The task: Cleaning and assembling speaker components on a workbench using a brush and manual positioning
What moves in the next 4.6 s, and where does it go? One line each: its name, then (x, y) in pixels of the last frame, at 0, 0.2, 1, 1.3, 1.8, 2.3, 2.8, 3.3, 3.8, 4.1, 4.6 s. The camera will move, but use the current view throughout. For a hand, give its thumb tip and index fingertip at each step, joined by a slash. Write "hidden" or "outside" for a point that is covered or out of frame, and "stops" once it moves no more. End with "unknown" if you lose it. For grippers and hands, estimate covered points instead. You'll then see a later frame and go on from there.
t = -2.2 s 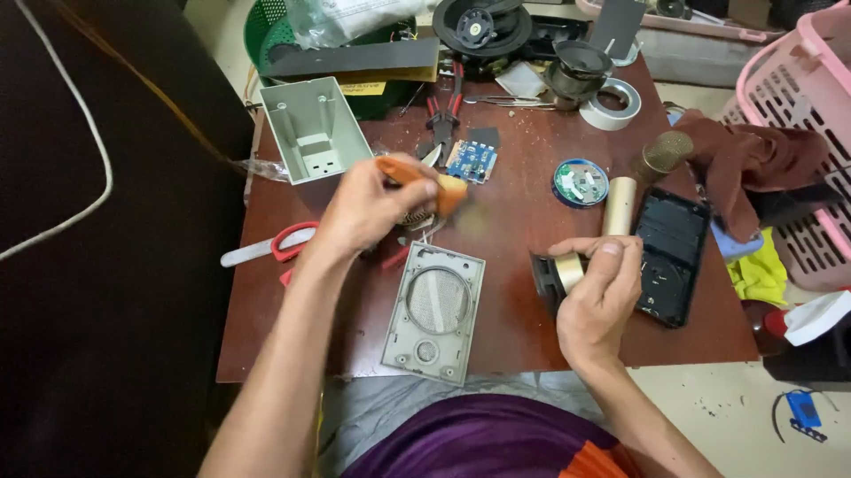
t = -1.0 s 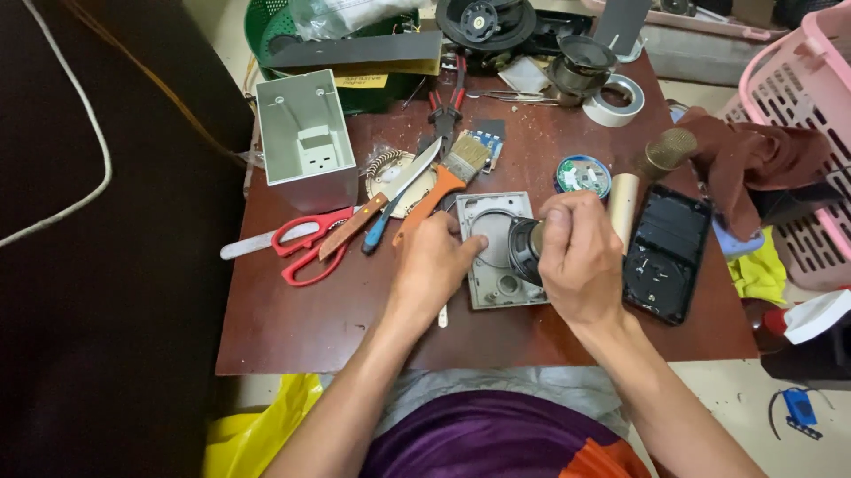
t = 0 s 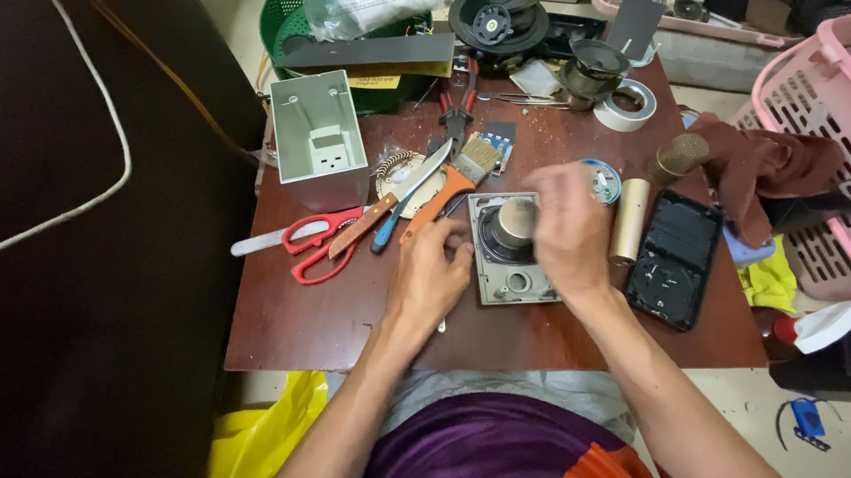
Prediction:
left hand: (468, 250)/(467, 233) (506, 264)/(486, 201) (523, 246)/(510, 201) (516, 249)/(501, 202) (512, 252)/(503, 208) (514, 255)/(507, 206) (492, 262)/(494, 208) stops
right hand: (549, 173)/(532, 183) (578, 199)/(565, 215) (580, 232)/(565, 238) (581, 230)/(564, 238) (583, 228)/(565, 240) (580, 228)/(563, 240) (579, 229)/(562, 240) (577, 228)/(562, 238) (577, 229)/(563, 237) (554, 241)/(553, 254) (538, 246)/(539, 254)

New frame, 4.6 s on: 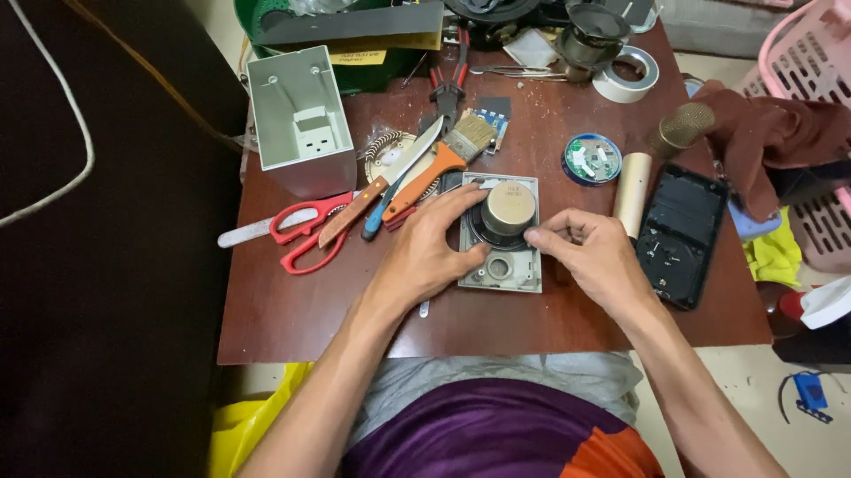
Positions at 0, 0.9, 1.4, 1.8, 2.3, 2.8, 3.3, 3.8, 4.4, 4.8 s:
red-handled screwdriver: (403, 216) (403, 216) (403, 216) (403, 216) (403, 216) (403, 216) (403, 216) (399, 219) (394, 222) (450, 236)
left hand: (484, 252)/(486, 192) (480, 249)/(486, 192) (479, 250)/(485, 194) (481, 250)/(485, 193) (482, 252)/(485, 193) (479, 252)/(482, 194) (418, 261)/(428, 241) (416, 240)/(415, 221) (400, 224)/(393, 211) (476, 224)/(471, 225)
right hand: (533, 231)/(535, 238) (538, 233)/(536, 245) (534, 234)/(535, 246) (528, 236)/(533, 243) (523, 241)/(536, 240) (535, 249)/(543, 239) (540, 252)/(536, 242) (545, 252)/(541, 242) (554, 248)/(550, 226) (538, 264)/(536, 237)

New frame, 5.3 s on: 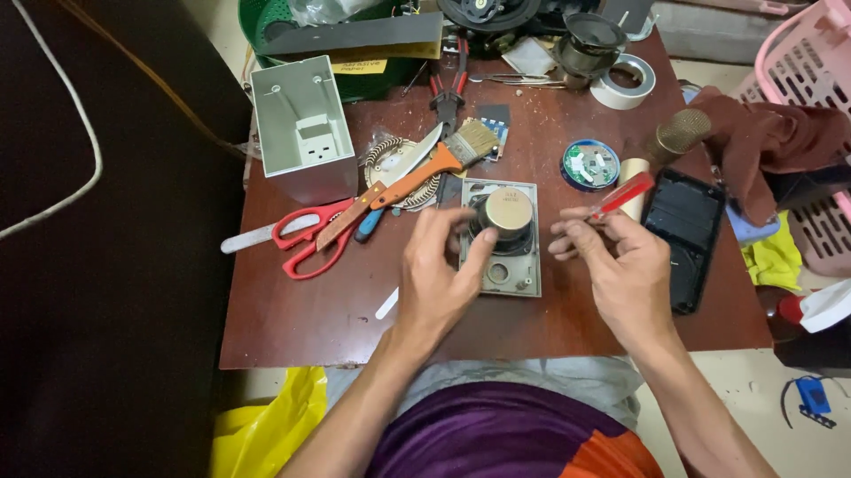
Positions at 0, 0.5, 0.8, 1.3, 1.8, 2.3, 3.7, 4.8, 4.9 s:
red-handled screwdriver: (609, 203) (596, 205) (590, 203) (566, 202) (550, 198) (518, 206) (551, 209) (540, 203) (544, 198)
left hand: (489, 233)/(473, 213) (485, 237)/(472, 221) (487, 237)/(472, 222) (485, 238)/(470, 223) (483, 237)/(470, 221) (543, 211)/(525, 196) (563, 225)/(561, 194) (553, 226)/(552, 183) (548, 222)/(551, 187)
right hand: (573, 223)/(562, 217) (560, 224)/(555, 217) (554, 223)/(551, 217) (538, 235)/(536, 237) (527, 232)/(537, 235) (521, 245)/(525, 239) (533, 252)/(540, 243) (529, 259)/(533, 251) (530, 258)/(535, 247)

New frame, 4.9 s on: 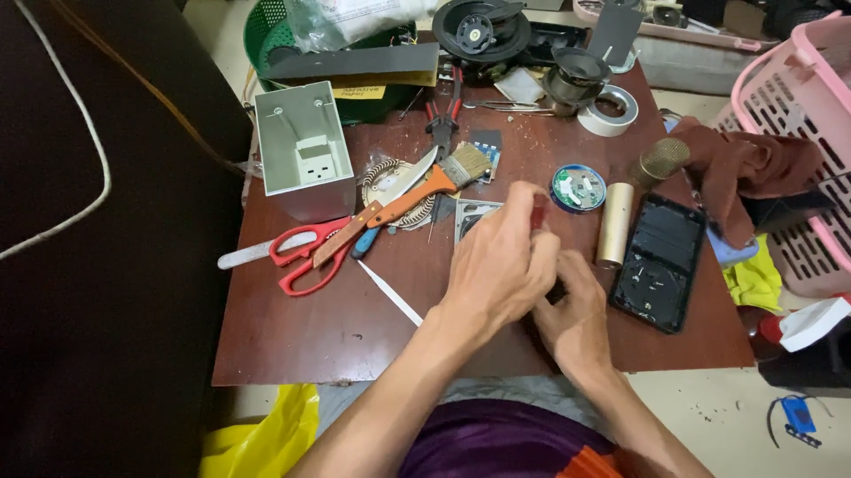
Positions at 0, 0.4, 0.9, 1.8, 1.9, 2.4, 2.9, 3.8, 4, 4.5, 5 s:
red-handled screwdriver: (537, 216) (549, 223) (553, 223) (538, 227) (544, 228) (531, 242) (545, 224) (422, 221) (430, 221) stops
left hand: (541, 239)/(543, 206) (566, 228)/(552, 202) (577, 237)/(558, 204) (555, 231)/(529, 221) (556, 235)/(544, 221) (564, 234)/(538, 231) (556, 234)/(558, 204) (428, 207)/(436, 222) (448, 211)/(448, 239) stops
right hand: (523, 273)/(528, 263) (537, 257)/(533, 269) (537, 265)/(546, 274) (522, 256)/(532, 261) (526, 259)/(537, 266) (522, 263)/(526, 265) (525, 260)/(537, 263) (587, 256)/(593, 253) (642, 252)/(640, 255) (649, 272)/(651, 265) (645, 272)/(640, 266)

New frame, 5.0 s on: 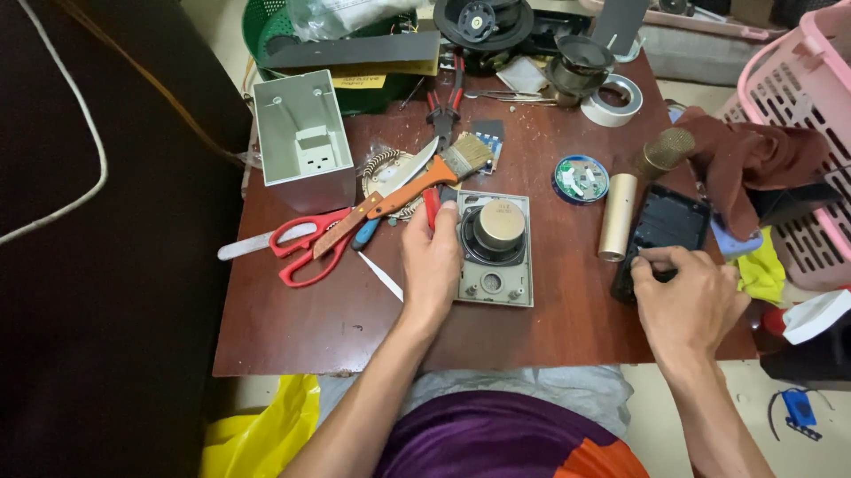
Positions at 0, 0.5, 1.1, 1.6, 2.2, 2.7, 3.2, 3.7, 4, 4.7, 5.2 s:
grey speaker faceplate: (493, 250) (493, 250) (496, 251) (500, 217) (496, 207) stops
red-handled screwdriver: (432, 210) (449, 235) (454, 225) (460, 194) (451, 174) (430, 187) (415, 214) (398, 236) (327, 197) (224, 218) (253, 201)
black plastic screw tray: (664, 243) (664, 243) (665, 244) (642, 223) (631, 221) stops
left hand: (447, 207)/(444, 233) (455, 245)/(449, 248) (449, 244)/(442, 248) (460, 211)/(451, 208) (462, 176)/(453, 168) (436, 171)/(439, 176) (419, 199)/(419, 203) (392, 201)/(401, 217) (347, 179)/(354, 199) (233, 207)/(241, 223) (275, 205)/(260, 218)
right hand: (648, 265)/(644, 259) (637, 248)/(639, 252) (656, 252)/(659, 253) (610, 235)/(617, 232) (525, 211)/(525, 205) (501, 232)/(486, 226) (500, 231)/(490, 227) (506, 228)/(498, 223) (567, 212)/(553, 201) (751, 244)/(749, 249) (746, 247)/(752, 253)

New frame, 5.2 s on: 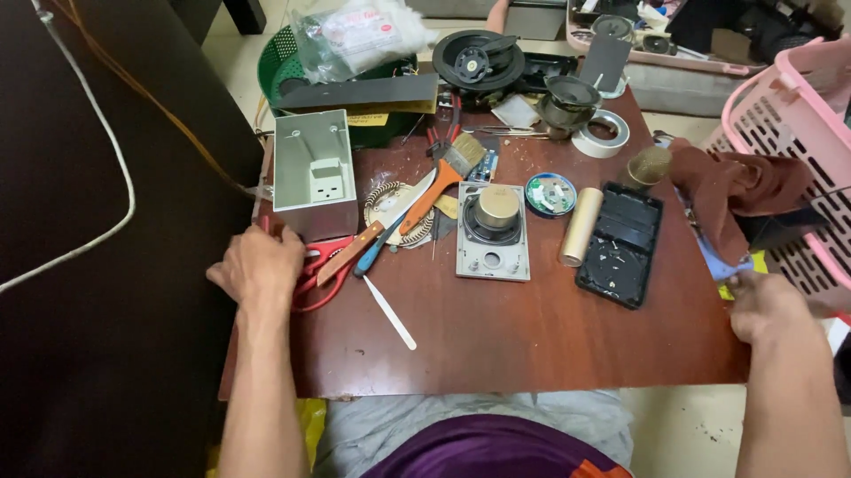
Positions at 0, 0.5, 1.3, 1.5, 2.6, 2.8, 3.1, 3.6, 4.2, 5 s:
red-handled screwdriver: (265, 227) (266, 214) (253, 201) (213, 185) (422, 200) (427, 207) (426, 212) (431, 215) (430, 213) (428, 205)
red-brown wooden table: (485, 250) (486, 245) (483, 243) (483, 231) stops
left hand: (286, 231)/(270, 243) (282, 219)/(279, 238) (266, 192)/(267, 216) (226, 164)/(230, 187) (427, 186)/(439, 202) (434, 191)/(442, 198) (434, 200)/(441, 203) (442, 203)/(450, 206) (439, 199)/(446, 202) (438, 191)/(444, 203)
right hand: (735, 267)/(741, 272) (737, 284)/(747, 281) (723, 253)/(722, 265) (674, 212)/(676, 219) (501, 239)/(498, 232) (502, 239)/(500, 228) (507, 237)/(500, 227) (511, 238)/(499, 225) (499, 241)/(496, 233) (490, 250)/(488, 247)

